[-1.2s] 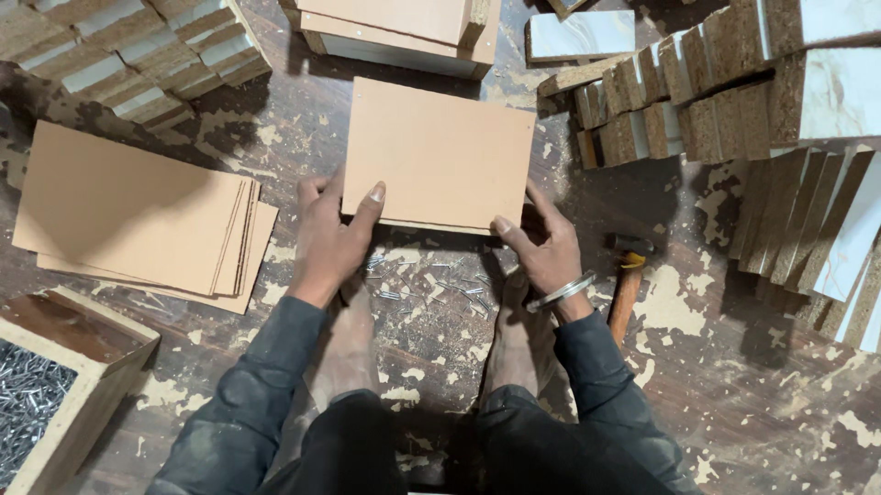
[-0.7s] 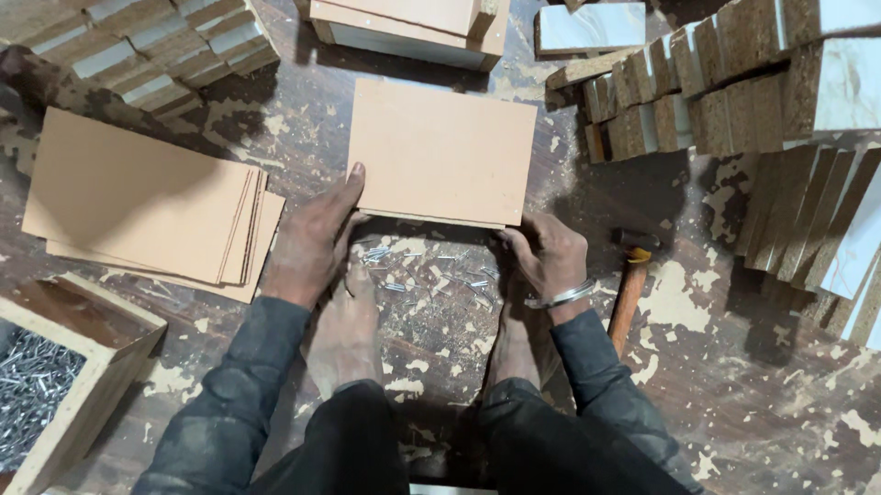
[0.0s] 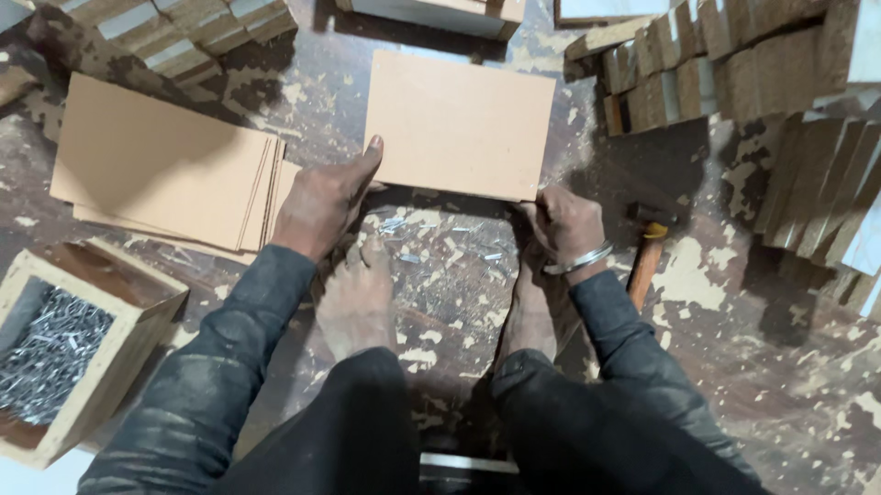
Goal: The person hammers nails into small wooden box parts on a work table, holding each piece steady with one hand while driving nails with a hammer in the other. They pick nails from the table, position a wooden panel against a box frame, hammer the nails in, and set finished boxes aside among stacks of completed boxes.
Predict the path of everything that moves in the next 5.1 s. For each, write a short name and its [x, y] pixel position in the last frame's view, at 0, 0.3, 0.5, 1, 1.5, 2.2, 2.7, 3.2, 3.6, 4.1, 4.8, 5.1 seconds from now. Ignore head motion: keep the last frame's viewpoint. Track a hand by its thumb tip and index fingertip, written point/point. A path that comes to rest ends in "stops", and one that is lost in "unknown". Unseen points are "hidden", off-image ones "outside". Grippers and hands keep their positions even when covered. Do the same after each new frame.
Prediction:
hammer with orange wooden handle: [644, 265] [644, 265] [644, 265] [644, 265] [644, 265] [640, 273] [635, 280] [629, 286] [633, 281] [583, 274] [562, 269] [583, 274]
left hand: [359, 178]/[379, 140] [375, 179]/[384, 135] [369, 179]/[384, 139] [362, 171]/[387, 128] [361, 181]/[382, 141] [392, 239]/[386, 213] [386, 224]/[381, 221] [407, 247]/[419, 232] [414, 236]/[429, 214] [471, 209]/[481, 195] [482, 198]/[490, 186] [481, 195]/[489, 187]
right hand: [514, 187]/[537, 194] [509, 186]/[531, 191] [507, 189]/[519, 182] [498, 176]/[522, 183] [513, 189]/[524, 189] [631, 268]/[662, 261] [613, 299]/[619, 290] [614, 310]/[609, 299] [601, 321]/[594, 308] [576, 335]/[578, 331] [568, 317]/[582, 299] [576, 316]/[590, 309]

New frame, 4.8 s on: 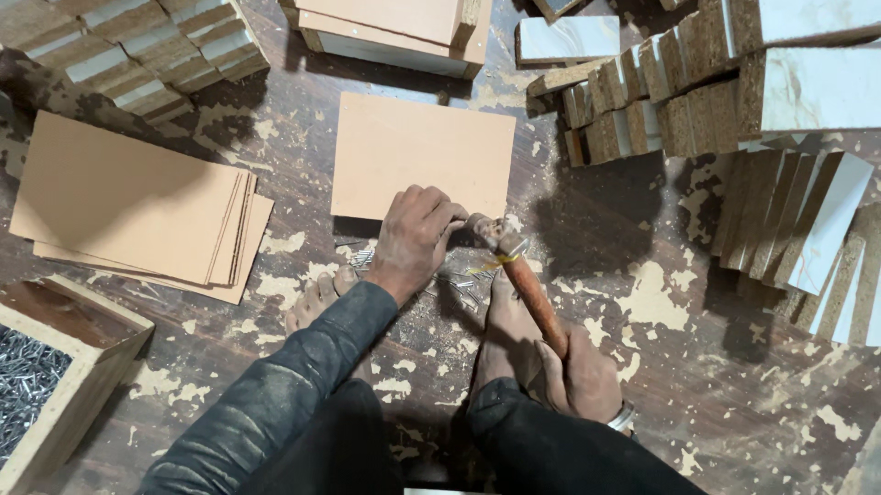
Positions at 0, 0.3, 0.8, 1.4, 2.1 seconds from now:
hammer with orange wooden handle: [533, 294] [553, 299] [545, 292] [569, 325] [560, 273]
left hand: [454, 226]/[461, 215] [453, 224]/[460, 216] [456, 235]/[457, 196] [453, 234]/[455, 204] [452, 243]/[451, 174]
right hand: [541, 341]/[553, 323] [549, 340]/[562, 333] [553, 351]/[562, 340] [522, 344]/[541, 313] [556, 326]/[570, 323]

